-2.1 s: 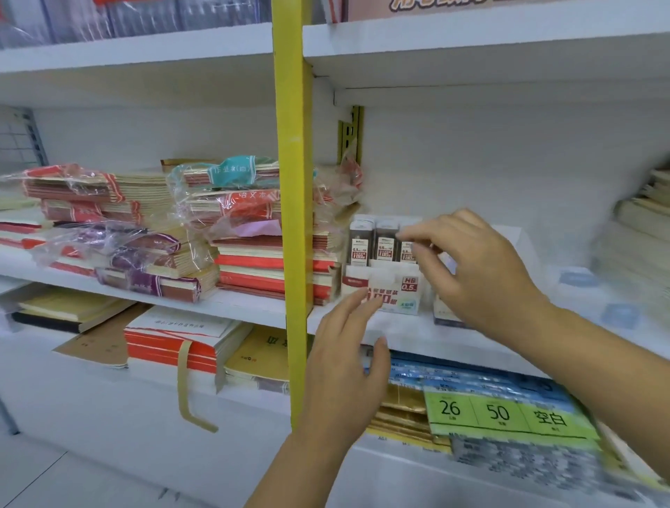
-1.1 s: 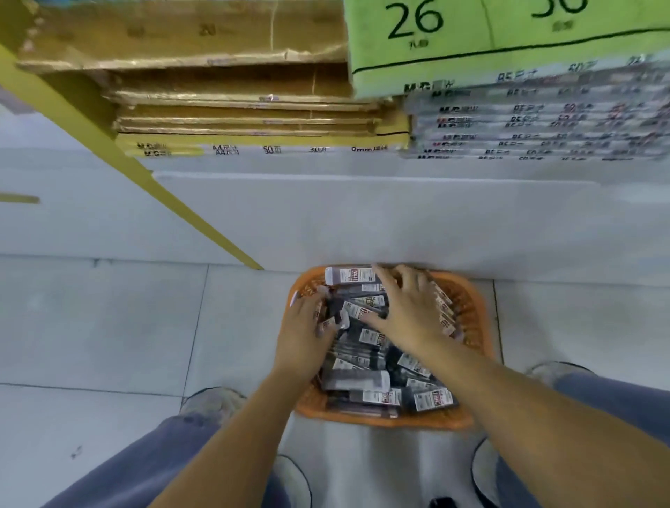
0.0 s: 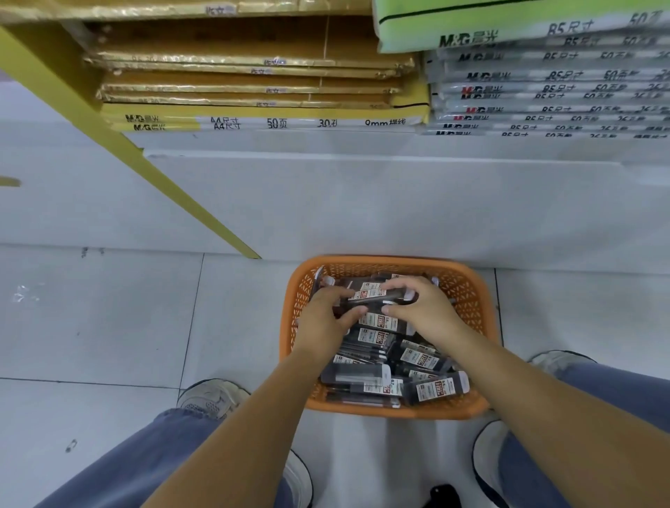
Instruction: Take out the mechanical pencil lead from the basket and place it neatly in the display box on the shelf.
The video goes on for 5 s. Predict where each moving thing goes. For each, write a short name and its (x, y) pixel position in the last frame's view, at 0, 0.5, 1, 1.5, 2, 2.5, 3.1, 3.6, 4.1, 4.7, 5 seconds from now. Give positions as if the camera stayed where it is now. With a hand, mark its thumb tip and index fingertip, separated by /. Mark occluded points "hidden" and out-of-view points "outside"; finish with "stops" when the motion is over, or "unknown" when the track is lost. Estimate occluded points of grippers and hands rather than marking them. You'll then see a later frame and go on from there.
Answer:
pencil lead case: (372, 291) (369, 302) (387, 302) (515, 136) hidden hidden hidden hidden hidden hidden hidden
left hand: (360, 305)/(354, 293) (359, 312)/(354, 303) (375, 327)/(363, 268) (550, 235)/(550, 193) unknown
right hand: (380, 308)/(379, 286) (375, 309)/(374, 292) (402, 302)/(383, 274) unknown

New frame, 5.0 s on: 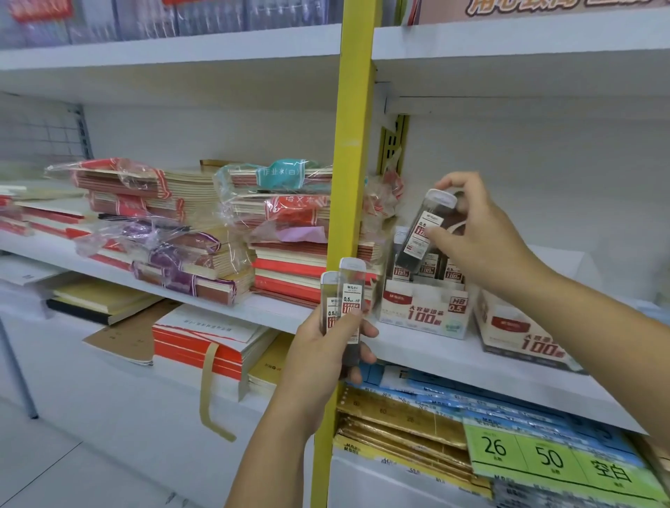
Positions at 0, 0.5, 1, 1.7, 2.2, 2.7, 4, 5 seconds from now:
pencil lead case: (422, 233) (405, 260) hidden hidden hidden hidden hidden hidden
pencil lead case: (352, 304) (360, 306) (403, 299) (406, 253) (404, 258) stops
pencil lead case: (331, 304) (333, 310) (357, 319) (355, 312) (384, 301) (439, 253) (431, 266) (431, 266)
left hand: (356, 307)/(365, 304) (367, 310)/(370, 301) (393, 318)/(397, 302) (369, 310)/(374, 326) (393, 307)/(401, 308) (427, 324)/(411, 271) (422, 333)/(408, 279) outside
right hand: (426, 224)/(436, 188) (411, 246)/(400, 225) (416, 262)/(414, 247) (405, 226)/(404, 215) (398, 264)/(385, 250) (439, 234)/(438, 227) (442, 239)/(435, 216) outside

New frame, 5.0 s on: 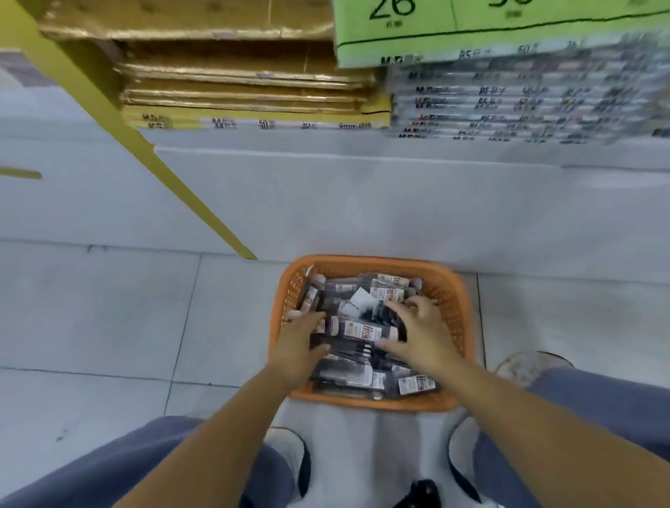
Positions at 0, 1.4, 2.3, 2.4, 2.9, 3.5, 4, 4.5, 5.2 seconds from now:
pencil lead case: hidden hidden (395, 290) (393, 288) (352, 158) outside outside outside hidden
pencil lead case: hidden hidden (341, 307) (334, 301) (211, 181) outside outside hidden hidden
left hand: (326, 345)/(321, 312) (362, 328)/(361, 319) (360, 271)/(367, 258) (352, 260)/(359, 245) (288, 52)/(307, 8) unknown
right hand: (373, 339)/(386, 298) (409, 350)/(407, 319) (379, 284)/(380, 267) (375, 276)/(376, 255) unknown

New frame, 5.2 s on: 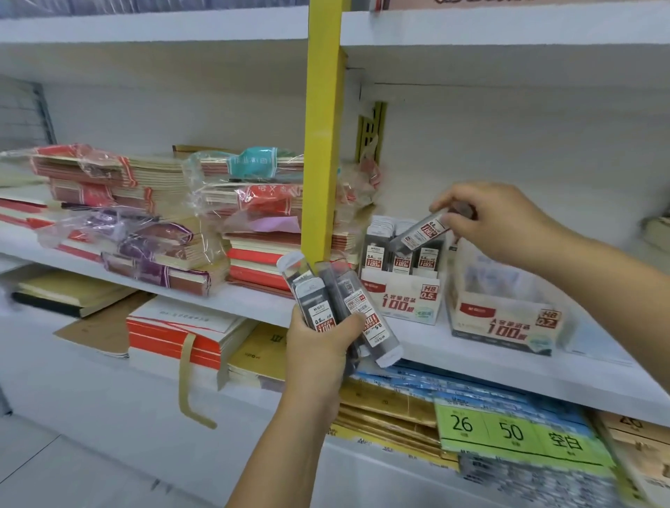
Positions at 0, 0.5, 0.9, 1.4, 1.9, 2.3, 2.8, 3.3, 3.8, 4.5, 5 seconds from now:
pencil lead case: (426, 230) (408, 235) (405, 254) (405, 254) (405, 254) hidden hidden hidden hidden hidden hidden
pencil lead case: (367, 318) (364, 316) (369, 322) (405, 306) (431, 214) (410, 245) (406, 253) (406, 253) (406, 253) hidden hidden
pencil lead case: hidden hidden hidden (360, 316) (358, 319) (358, 319) (358, 317) (383, 327) (419, 278) (405, 255) (408, 253)
pencil lead case: hidden hidden hidden hidden hidden hidden hidden hidden (351, 315) (348, 319) (383, 333)
pencil lead case: (319, 315) (316, 314) (318, 317) (327, 320) (325, 318) (326, 319) (324, 317) (336, 326) (330, 319) (324, 320) (354, 332)
left hand: (362, 314)/(335, 294) (357, 311)/(332, 291) (361, 316)/(338, 296) (368, 325)/(353, 298) (362, 325)/(345, 298) (362, 324)/(346, 297) (361, 322)/(350, 296) (376, 330)/(371, 308) (372, 314)/(362, 296) (368, 317)/(364, 299) (397, 330)/(400, 309)
right hand: (443, 215)/(429, 210) (408, 212)/(415, 196) (418, 241)/(409, 223) (420, 329)/(421, 317) (450, 194)/(456, 179) (415, 220)/(405, 190) (416, 234)/(408, 211) (396, 355)/(398, 338) (445, 274)/(437, 255) (403, 233)/(402, 219) (379, 305)/(373, 270)

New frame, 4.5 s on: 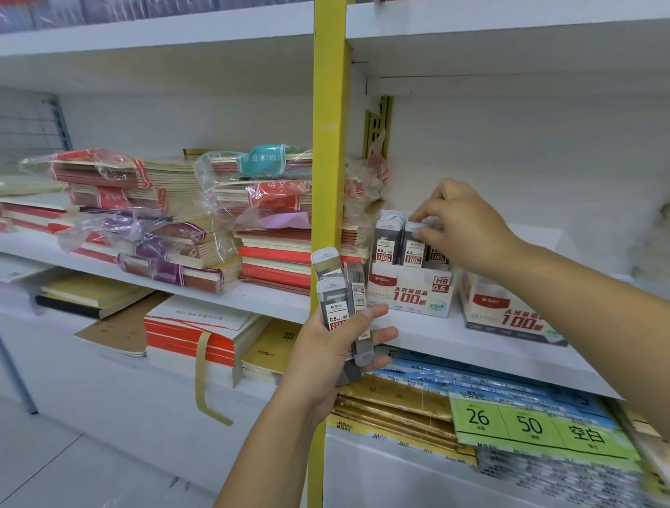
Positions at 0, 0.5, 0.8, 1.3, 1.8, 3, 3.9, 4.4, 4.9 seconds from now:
pencil lead case: (359, 311) (394, 323) (422, 318) (428, 334) (497, 248) (478, 256) stops
pencil lead case: hidden hidden hidden hidden hidden hidden (473, 291) (481, 240) (443, 244)
pencil lead case: (336, 313) (367, 324) (368, 331) (344, 316) (373, 312) (411, 316) (415, 328) (400, 321) (368, 306)
left hand: (380, 309)/(375, 292) (409, 320)/(411, 301) (406, 324)/(407, 312) (380, 310)/(376, 302) (403, 298)/(400, 304) (425, 302)/(427, 297) (431, 303)/(445, 297) (409, 298)/(422, 292) (383, 291)/(393, 285)
right hand: (412, 226)/(411, 212) (391, 297)/(383, 262) (426, 290)/(422, 262) (430, 333)/(414, 298) (524, 238)/(530, 218) (486, 226)/(482, 211) (490, 261)/(482, 243) (506, 210)/(508, 200) (442, 224)/(444, 211)

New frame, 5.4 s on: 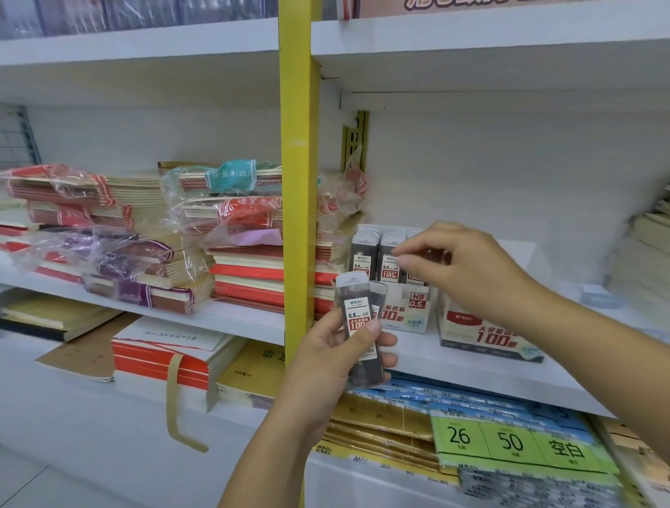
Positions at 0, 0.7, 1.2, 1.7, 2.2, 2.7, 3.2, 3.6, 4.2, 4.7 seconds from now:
pencil lead case: (360, 326) (433, 243) (423, 256) (418, 263) stops
pencil lead case: hidden (361, 330) (353, 326) (349, 322) (375, 328) (399, 332) (451, 300) (476, 241) (458, 272) (481, 286)
left hand: (380, 323)/(382, 310) (363, 322)/(377, 308) (354, 319)/(367, 304) (347, 316)/(361, 300) (370, 325)/(385, 315) (376, 325)/(366, 301) (412, 311)/(408, 278) (451, 335)/(448, 286) (449, 340)/(450, 289) (459, 428)/(464, 407)
right hand: (396, 258)/(386, 252) (438, 214)/(439, 208) (420, 230)/(419, 224) (414, 239)/(409, 232) (395, 267)/(378, 257) (434, 345)/(427, 338) (446, 292)/(443, 241) (473, 240)/(492, 203) (463, 255)/(458, 239) (528, 380)/(524, 362)

